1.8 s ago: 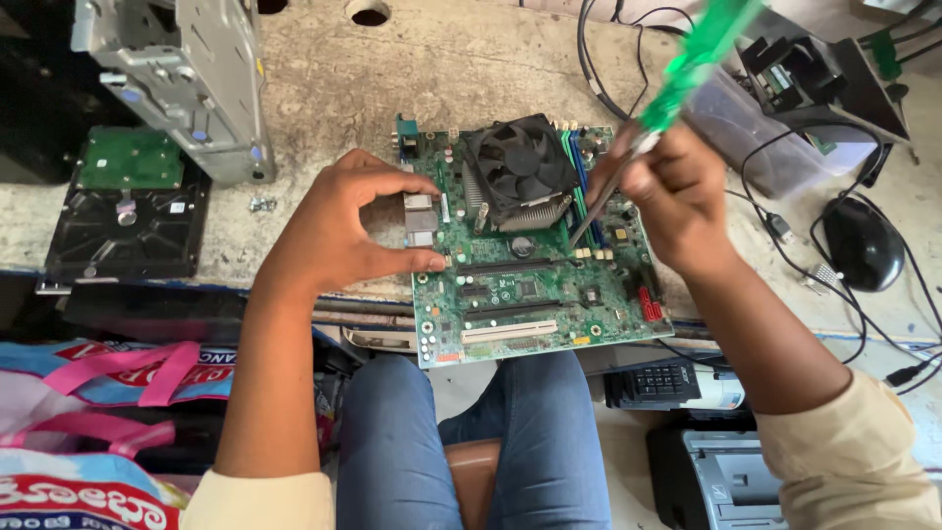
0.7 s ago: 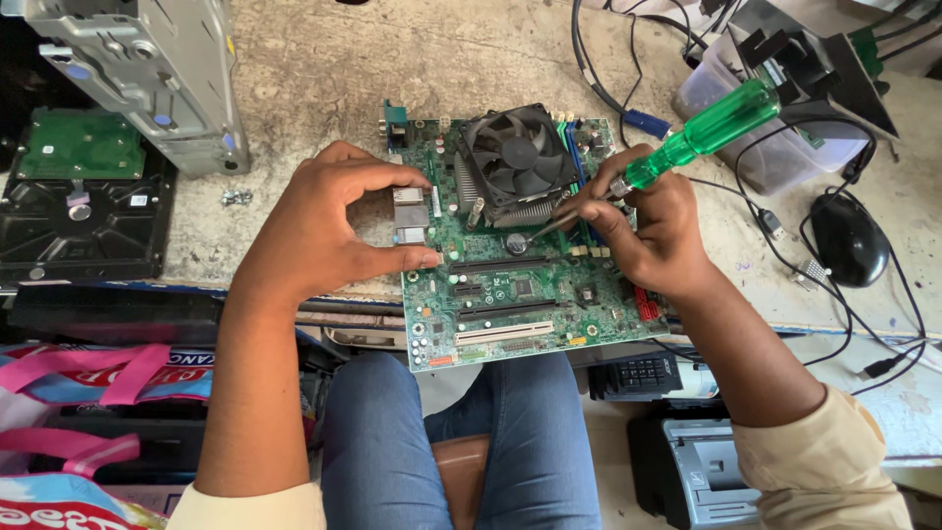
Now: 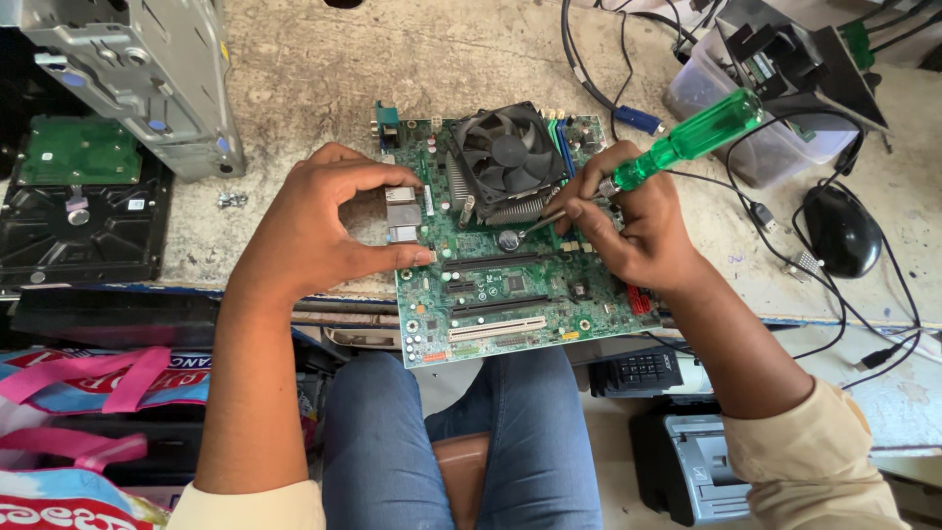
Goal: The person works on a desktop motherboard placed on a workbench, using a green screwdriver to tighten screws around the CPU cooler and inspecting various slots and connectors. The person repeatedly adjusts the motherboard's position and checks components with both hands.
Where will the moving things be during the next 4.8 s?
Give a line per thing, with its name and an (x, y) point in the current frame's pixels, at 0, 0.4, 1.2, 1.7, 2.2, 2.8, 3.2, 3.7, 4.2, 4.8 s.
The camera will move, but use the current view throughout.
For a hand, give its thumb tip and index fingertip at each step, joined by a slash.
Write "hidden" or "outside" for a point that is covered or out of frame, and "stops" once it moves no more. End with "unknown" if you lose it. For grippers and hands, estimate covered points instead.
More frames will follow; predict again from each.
green-handled screwdriver: (630, 174) (656, 157) (672, 105) (665, 100) (661, 100) (658, 101) (690, 97) (671, 228) (634, 225) (626, 238)
left hand: (421, 266)/(410, 184) (422, 263)/(413, 180) (434, 216)/(425, 209) (480, 244)/(502, 240) (481, 247)/(514, 230) (499, 245)/(514, 224) (495, 238)/(521, 218) (495, 238)/(512, 220) (503, 245)/(523, 228) (496, 241)/(510, 229)
right hand: (571, 202)/(587, 190) (601, 182)/(618, 169) (647, 110)/(654, 113) (637, 114)/(653, 125) (635, 114)/(648, 133) (631, 112)/(648, 132) (645, 112)/(651, 121) (602, 234)/(621, 206) (564, 237)/(602, 224) (558, 244)/(590, 230)

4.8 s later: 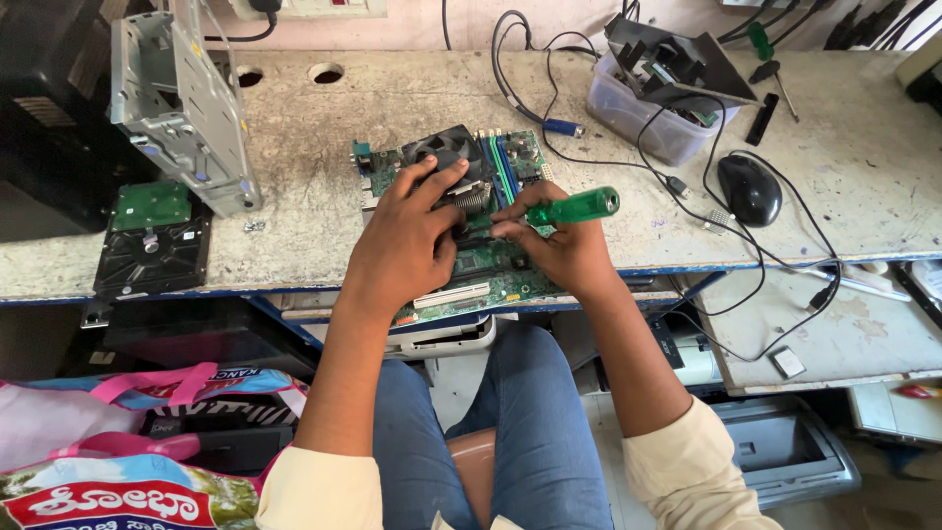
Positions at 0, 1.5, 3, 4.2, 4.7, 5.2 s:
green-handled screwdriver: (542, 215) (582, 167) (572, 169) stops
silver coin cell battery: hidden (455, 225) (474, 226) (448, 228) stops
left hand: (445, 235)/(455, 225) (453, 230)/(451, 223) (467, 236)/(465, 219) (359, 166)/(349, 156) stops
right hand: (497, 232)/(517, 216) (571, 179)/(581, 152) (488, 243)/(484, 227) (476, 234)/(454, 226) (479, 234)/(467, 225) (474, 235)/(455, 229)

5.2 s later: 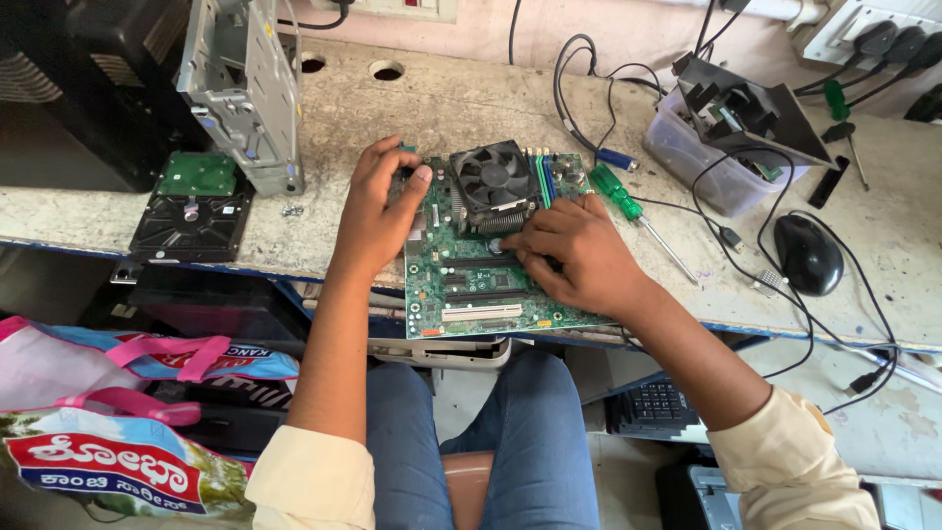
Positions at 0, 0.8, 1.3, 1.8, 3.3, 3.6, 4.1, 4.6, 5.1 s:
green motherboard with CPU cooler: (503, 243) (503, 243) (502, 243) (502, 243) (504, 242) (493, 242) (492, 245) (495, 222) (497, 233)
silver coin cell battery: (497, 244) (497, 246) (495, 244) (495, 245) (521, 234) stops
left hand: (428, 173)/(416, 165) (433, 179)/(413, 160) (433, 179)/(411, 157) (432, 181)/(410, 158) (432, 183)/(416, 163) (418, 178)/(412, 164) (298, 172)/(314, 164) (546, 370)/(512, 259) (466, 274)/(468, 218)
right hand: (526, 259)/(508, 250) (523, 260)/(507, 253) (520, 264)/(504, 252) (520, 268)/(505, 254) (593, 232)/(580, 195) (577, 242)/(588, 219) (573, 255)/(599, 254) (573, 247)/(586, 252) (599, 228)/(600, 220)

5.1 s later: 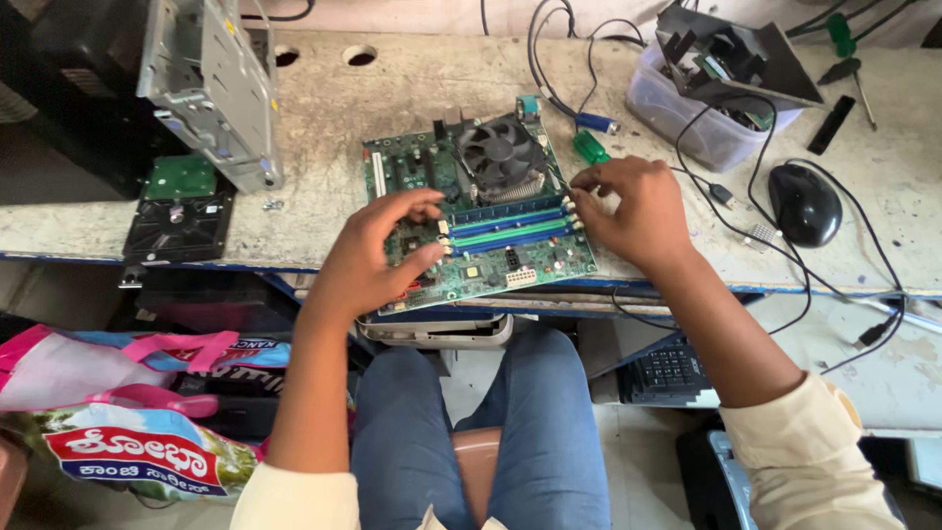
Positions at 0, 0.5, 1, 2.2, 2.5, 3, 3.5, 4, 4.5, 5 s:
left hand: (440, 253)/(439, 197) (439, 222)/(441, 208) (438, 223)/(441, 210) (445, 216)/(447, 203) (455, 216)/(449, 203) (463, 217)/(457, 204) (461, 209)/(457, 206) (466, 210)/(461, 204) (447, 225)/(456, 206) (451, 213)/(447, 209)
right hand: (578, 197)/(578, 189) (593, 204)/(582, 198) (599, 203)/(584, 203) (598, 213)/(586, 208) (593, 211)/(579, 205) (575, 226)/(583, 201) (572, 222)/(579, 197) (572, 221)/(574, 194) (570, 221)/(572, 192) (570, 218)/(576, 206)

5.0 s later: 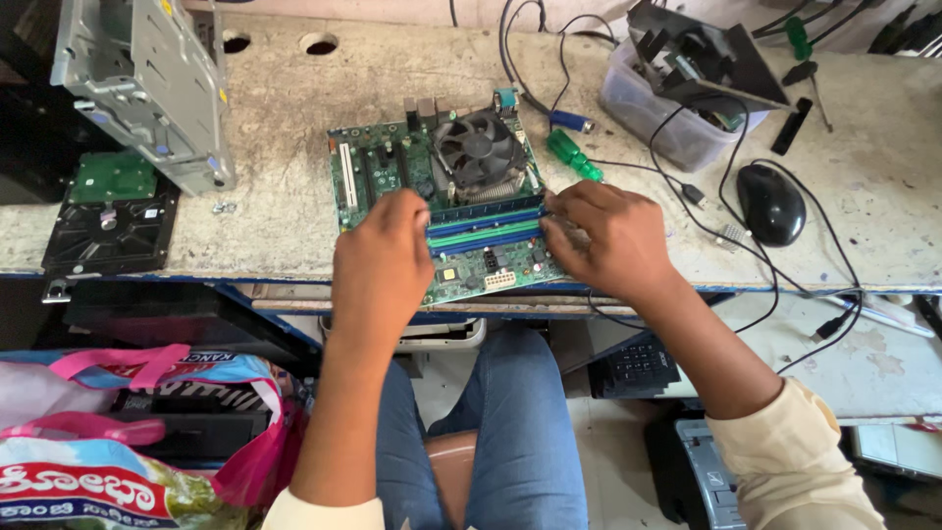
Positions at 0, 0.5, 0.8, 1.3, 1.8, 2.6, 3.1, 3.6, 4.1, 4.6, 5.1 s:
left hand: (421, 218)/(416, 214) (437, 246)/(414, 224) stops
right hand: (548, 222)/(554, 210) (549, 228)/(560, 204) (551, 229)/(565, 204) (549, 231)/(553, 197) (551, 235)/(552, 197) (551, 237)/(553, 194) (550, 236)/(552, 195) (550, 236)/(552, 197) (551, 237)/(552, 199) (551, 236)/(552, 204) (533, 263)/(537, 199)

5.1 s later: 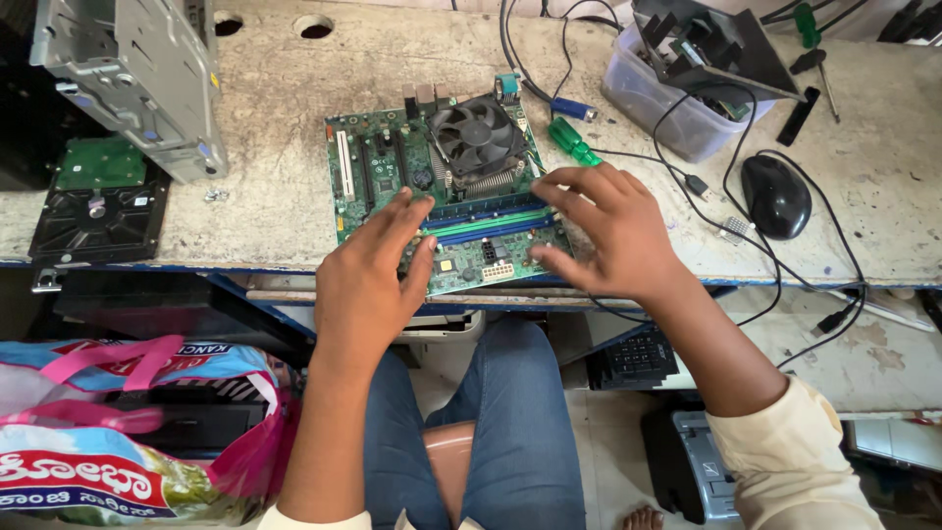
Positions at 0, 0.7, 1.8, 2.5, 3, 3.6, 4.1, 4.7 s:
left hand: (429, 240)/(424, 197) (418, 239)/(406, 196) (467, 252)/(463, 194) (465, 236)/(462, 191) (462, 235)/(464, 197) (462, 263)/(461, 191) (432, 292)/(403, 207) (456, 247)/(452, 187)
right hand: (532, 253)/(537, 188) (542, 232)/(544, 175) (538, 282)/(519, 188) (535, 282)/(516, 185) (540, 279)/(516, 190) (535, 280)/(516, 184) (527, 279)/(512, 184) (522, 281)/(511, 183)

